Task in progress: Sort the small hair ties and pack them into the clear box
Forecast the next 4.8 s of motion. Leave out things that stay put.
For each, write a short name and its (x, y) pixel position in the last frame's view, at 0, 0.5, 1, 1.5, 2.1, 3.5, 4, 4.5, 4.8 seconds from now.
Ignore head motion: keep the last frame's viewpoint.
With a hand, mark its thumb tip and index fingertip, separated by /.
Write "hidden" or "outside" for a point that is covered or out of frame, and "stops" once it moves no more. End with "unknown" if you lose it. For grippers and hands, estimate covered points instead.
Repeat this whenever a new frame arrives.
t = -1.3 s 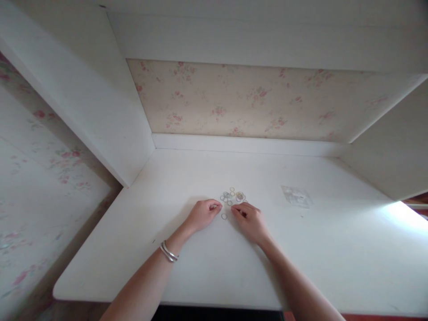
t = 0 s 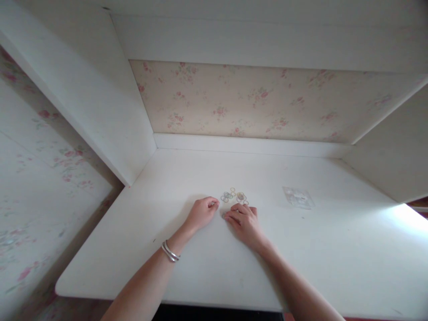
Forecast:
blue hair tie: (223, 198) (223, 198) (221, 201) (222, 209) (225, 213) hidden (220, 212) (220, 212) hidden
pink hair tie: hidden hidden (254, 207) (254, 207) (254, 207) (247, 206) (231, 210) (228, 212) (228, 212)
left hand: (219, 203)/(222, 204) (222, 202)/(226, 199) (220, 203)/(222, 204) (221, 208)/(223, 211) (225, 216)/(226, 217) (222, 212)/(224, 217) (219, 204)/(220, 209) (219, 203)/(220, 208) (227, 202)/(227, 203)
right hand: (227, 217)/(225, 218) (229, 218)/(227, 216) (228, 216)/(225, 219) (238, 206)/(236, 206) (256, 201)/(253, 204) (247, 204)/(244, 205) (235, 211)/(231, 212) (237, 210)/(233, 212) (255, 202)/(251, 204)

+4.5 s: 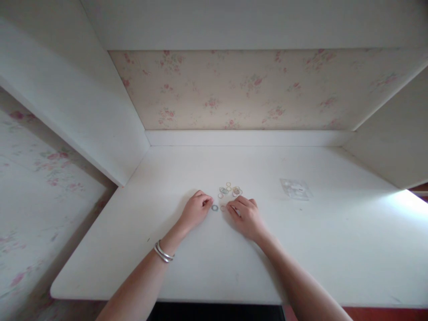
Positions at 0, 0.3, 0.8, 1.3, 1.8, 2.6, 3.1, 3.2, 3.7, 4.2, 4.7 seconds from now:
pink hair tie: (220, 195) (221, 195) (223, 196) (225, 207) (223, 208) (223, 208) (223, 208) (223, 208) hidden hidden hidden
pink hair tie: hidden (245, 203) (245, 203) (245, 203) (242, 203) (222, 207) (223, 208) (223, 208) hidden hidden hidden
left hand: (213, 200)/(215, 204) (221, 198)/(222, 198) (222, 197)/(223, 200) (224, 208)/(226, 212) (207, 198)/(209, 200) (209, 202)/(211, 203) (209, 197)/(210, 198) stops
right hand: (231, 206)/(228, 208) (250, 196)/(246, 198) (252, 197)/(247, 199) (249, 202)/(246, 203) (247, 205)/(243, 208) (228, 209)/(223, 211) (244, 198)/(240, 196) (244, 197)/(241, 194) (243, 198)/(241, 197) (244, 199)/(240, 194) (250, 198)/(247, 197)

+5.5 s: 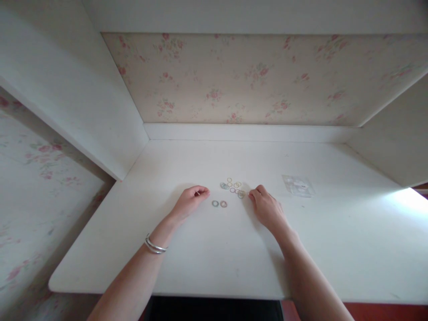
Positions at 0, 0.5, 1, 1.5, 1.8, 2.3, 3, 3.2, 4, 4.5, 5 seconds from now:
pink hair tie: (249, 195) (225, 204) (222, 205) (223, 204) (223, 204) hidden hidden hidden hidden hidden hidden
blue hair tie: (241, 194) (241, 194) (241, 194) (241, 194) (241, 194) (241, 194) (243, 192) (233, 187) (224, 203) (216, 203) hidden
left hand: (210, 192)/(210, 194) (210, 192)/(211, 193) (210, 192)/(210, 193) (209, 192)/(210, 194) (218, 196)/(218, 197) (241, 193)/(241, 193) (244, 191)/(245, 194) (236, 188)/(236, 190) (224, 206)/(227, 206) (211, 193)/(213, 194) (210, 193)/(212, 194)
right hand: (252, 195)/(251, 197) (229, 207)/(226, 207) (226, 208)/(222, 207) (228, 207)/(222, 207) (253, 190)/(249, 191) (255, 189)/(249, 191) (253, 190)/(248, 191) (253, 189)/(248, 191) (252, 191)/(247, 191) (256, 195)/(249, 192) (247, 196)/(244, 193)

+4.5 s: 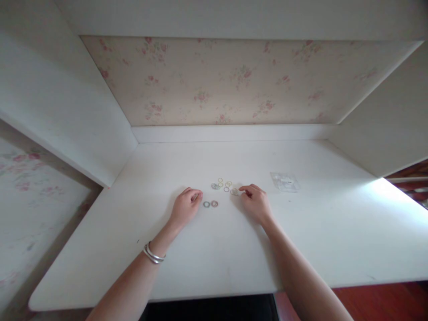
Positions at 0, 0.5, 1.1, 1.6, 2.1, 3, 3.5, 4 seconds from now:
pink hair tie: hidden (233, 191) (238, 189) (232, 192) (229, 196) (214, 204) stops
right hand: (246, 194)/(239, 191) (237, 195)/(234, 193) (240, 191)/(237, 191) (235, 195)/(231, 195) (233, 196)/(231, 197) (218, 206)/(215, 207) stops

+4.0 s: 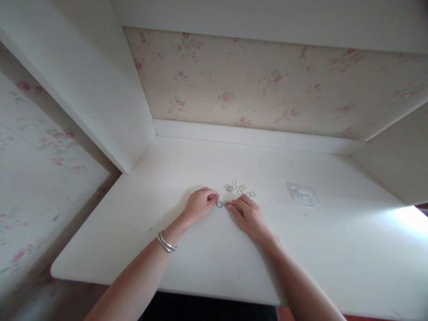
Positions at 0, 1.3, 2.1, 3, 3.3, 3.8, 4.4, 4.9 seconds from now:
purple hair tie: (239, 193) (239, 193) (239, 193) (232, 205) (232, 206) (218, 204) (219, 204) hidden
left hand: (217, 196)/(220, 198) (216, 197)/(219, 197) (217, 196)/(219, 197) (218, 196)/(219, 197) (218, 197)/(220, 198) (215, 192)/(217, 192) (215, 193)/(218, 194) (248, 201)/(248, 202)
right hand: (232, 206)/(229, 206) (241, 200)/(236, 199) (246, 202)/(241, 196) (238, 209)/(234, 207) (237, 209)/(234, 212) (223, 206)/(221, 205) (240, 202)/(238, 200) (271, 192)/(265, 193)

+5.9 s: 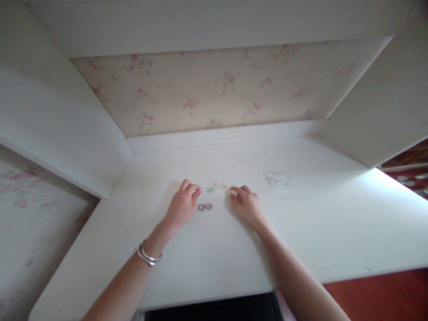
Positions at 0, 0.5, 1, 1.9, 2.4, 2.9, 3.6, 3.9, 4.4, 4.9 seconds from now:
blue hair tie: (201, 189) (202, 208) stops
yellow hair tie: (228, 191) (226, 197) (215, 207) stops
yellow hair tie: (224, 186) (224, 186) (224, 186) (226, 190) (214, 206) (215, 206) stops
yellow hair tie: (215, 186) (215, 186) (215, 186) (215, 186) (215, 186) (215, 186) (216, 185) (218, 190) (219, 204) (217, 204)
left hand: (200, 191)/(202, 192) (199, 208)/(201, 209) (198, 208)/(200, 209) (196, 202)/(198, 204) (195, 202)/(197, 204) (194, 199)/(197, 201) (217, 187)/(216, 190) (219, 191)/(219, 193) (219, 206)/(219, 210) (201, 194)/(203, 196)
right hand: (233, 194)/(230, 190) (227, 199)/(224, 200) (217, 207)/(214, 208) (226, 196)/(224, 198) (216, 208)/(213, 209) (220, 204)/(216, 206) (234, 192)/(229, 193) (235, 192)/(231, 193) (234, 193)/(230, 193) (228, 196)/(225, 185)

